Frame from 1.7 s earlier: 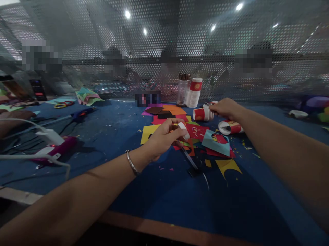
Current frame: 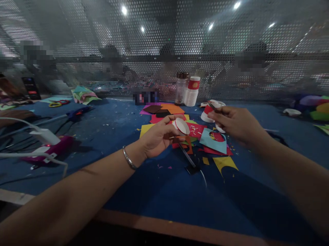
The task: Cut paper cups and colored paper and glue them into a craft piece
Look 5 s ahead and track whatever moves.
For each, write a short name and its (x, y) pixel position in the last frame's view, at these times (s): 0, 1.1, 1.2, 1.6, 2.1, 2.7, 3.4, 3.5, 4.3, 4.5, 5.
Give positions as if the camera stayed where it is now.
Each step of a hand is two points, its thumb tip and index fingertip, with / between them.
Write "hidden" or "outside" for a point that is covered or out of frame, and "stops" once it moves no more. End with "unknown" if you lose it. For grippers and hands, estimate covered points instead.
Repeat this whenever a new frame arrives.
white paper cup base with red edge: (181, 127) (196, 138) (196, 138) (197, 138) (197, 136) (195, 135) (195, 136) (196, 136) (196, 140) (197, 139) (197, 143)
small dark thread snips: (213, 109) (203, 132) (203, 132) (204, 131) (206, 130) (206, 130) (205, 130) (206, 130) (205, 132) (206, 131) (206, 135)
left hand: (180, 134)/(181, 119) (199, 146)/(196, 131) (199, 146)/(196, 131) (198, 145)/(198, 130) (195, 140)/(197, 129) (192, 134)/(196, 129) (192, 136)/(197, 130) (192, 135)/(197, 129) (193, 137)/(199, 134) (193, 136)/(200, 133) (193, 139)/(200, 137)
right hand: (206, 114)/(207, 119) (202, 135)/(203, 140) (202, 134)/(204, 140) (204, 134)/(206, 141) (206, 133)/(207, 142) (206, 134)/(207, 142) (206, 134)/(207, 142) (206, 134)/(207, 142) (206, 135)/(207, 143) (206, 135)/(207, 142) (206, 138)/(207, 145)

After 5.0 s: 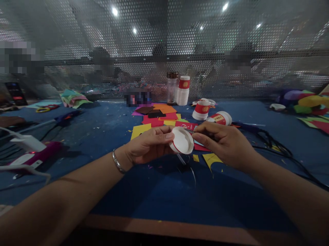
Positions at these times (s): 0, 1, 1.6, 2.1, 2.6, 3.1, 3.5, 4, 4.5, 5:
white paper cup base with red edge: (182, 141) (184, 144) (185, 147) (184, 146) (183, 145) (180, 144) (180, 140) (182, 142) (184, 141) (188, 151)
small dark thread snips: (192, 132) (192, 132) (191, 134) (191, 134) (191, 134) (191, 134) (191, 132) (191, 133) (193, 130) (197, 140)
left hand: (177, 137)/(186, 134) (178, 140)/(187, 137) (179, 141)/(189, 142) (176, 140)/(188, 141) (175, 137)/(190, 141) (172, 134)/(189, 140) (174, 128)/(189, 136) (175, 132)/(189, 137) (181, 138)/(188, 134) (195, 157)/(189, 147)
right hand: (192, 135)/(194, 142) (191, 137)/(193, 142) (191, 139)/(193, 145) (191, 138)/(194, 146) (190, 138)/(194, 146) (188, 138)/(191, 147) (190, 133)/(192, 144) (190, 134)/(193, 145) (192, 131)/(193, 137) (193, 143)/(194, 143)

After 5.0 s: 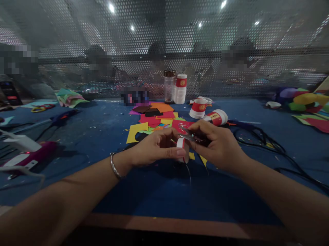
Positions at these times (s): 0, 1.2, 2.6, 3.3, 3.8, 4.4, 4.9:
white paper cup base with red edge: (182, 148) (172, 126) (177, 131) (169, 129) (168, 133) (177, 138) (182, 137)
small dark thread snips: (191, 137) (188, 127) (188, 134) (190, 125) (188, 137) (190, 133) (197, 130)
left hand: (189, 154)/(184, 145) (178, 132)/(171, 118) (187, 143)/(171, 128) (175, 137)/(166, 122) (171, 142)/(164, 136) (182, 150)/(175, 121) (182, 132)/(183, 126)
right hand: (188, 140)/(189, 141) (182, 131)/(185, 135) (180, 139)/(188, 141) (184, 128)/(192, 132) (183, 141)/(191, 141) (180, 136)/(185, 136) (185, 132)/(189, 133)

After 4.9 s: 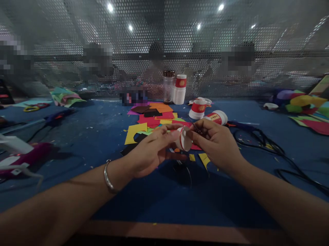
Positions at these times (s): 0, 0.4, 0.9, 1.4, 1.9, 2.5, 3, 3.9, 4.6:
white paper cup base with red edge: (184, 139) (174, 131) (171, 128) (171, 130) (170, 130) (171, 132) (171, 133) (171, 133) (171, 151)
small dark thread snips: (198, 131) (189, 129) (185, 136) (185, 137) (186, 138) (187, 137) (186, 137) (187, 138) (188, 141)
left hand: (183, 134)/(184, 128) (178, 134)/(178, 122) (177, 139)/(173, 121) (178, 141)/(175, 122) (177, 141)/(173, 122) (174, 144)/(177, 126) (173, 144)/(177, 126) (170, 145)/(178, 127) (178, 142)/(172, 157)
right hand: (186, 134)/(190, 135) (182, 135)/(186, 131) (178, 140)/(182, 142) (178, 141)/(183, 145) (178, 142)/(182, 146) (179, 141)/(184, 145) (178, 142)/(184, 145) (179, 141)/(184, 147) (176, 147)/(183, 149)

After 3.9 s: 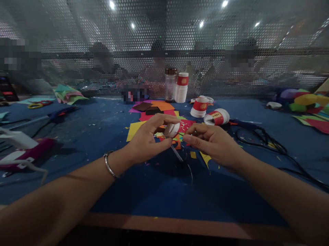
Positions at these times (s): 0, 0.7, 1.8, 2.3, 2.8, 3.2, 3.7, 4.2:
white paper cup base with red edge: (172, 130) (173, 148) (169, 136) (170, 136) (171, 137) (171, 137) (171, 139) (172, 139)
left hand: (172, 142)/(179, 124) (180, 139)/(173, 154) (178, 138)/(178, 140) (178, 140)/(177, 142) (181, 143)/(180, 143) (181, 143)/(180, 142) (180, 146)/(176, 146) (182, 146)/(178, 147)
right hand: (180, 137)/(185, 144) (177, 144)/(184, 146) (181, 136)/(185, 141) (180, 140)/(183, 138) (181, 143)/(185, 139) (181, 142)/(185, 139) (180, 144)/(185, 143) (181, 142)/(184, 143)

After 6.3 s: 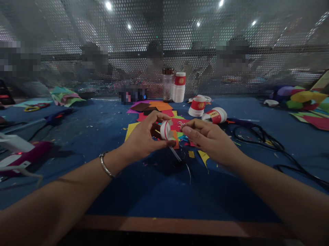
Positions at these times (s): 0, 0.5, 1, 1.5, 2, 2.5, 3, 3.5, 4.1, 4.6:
white paper cup base with red edge: (167, 131) (168, 132) (169, 133) (170, 133) (168, 131) (169, 131) (167, 129) (178, 153) (173, 156) (172, 145)
small dark thread snips: (187, 127) (182, 137) (182, 137) (182, 139) (181, 138) (182, 139) (186, 132) (188, 138) (186, 135) (184, 130)
left hand: (177, 145)/(169, 123) (176, 144)/(173, 125) (175, 144)/(175, 126) (172, 147)/(176, 125) (171, 144)/(173, 123) (174, 144)/(174, 123) (175, 138)/(173, 132) (182, 148)/(180, 157) (180, 148)/(177, 156) (179, 138)/(177, 146)
right hand: (180, 129)/(182, 136) (175, 140)/(180, 148) (176, 140)/(181, 149) (177, 141)/(182, 149) (176, 142)/(181, 148) (177, 142)/(182, 149) (178, 137)/(185, 140) (180, 142)/(186, 146) (177, 146)/(189, 150) (178, 135)/(191, 146)

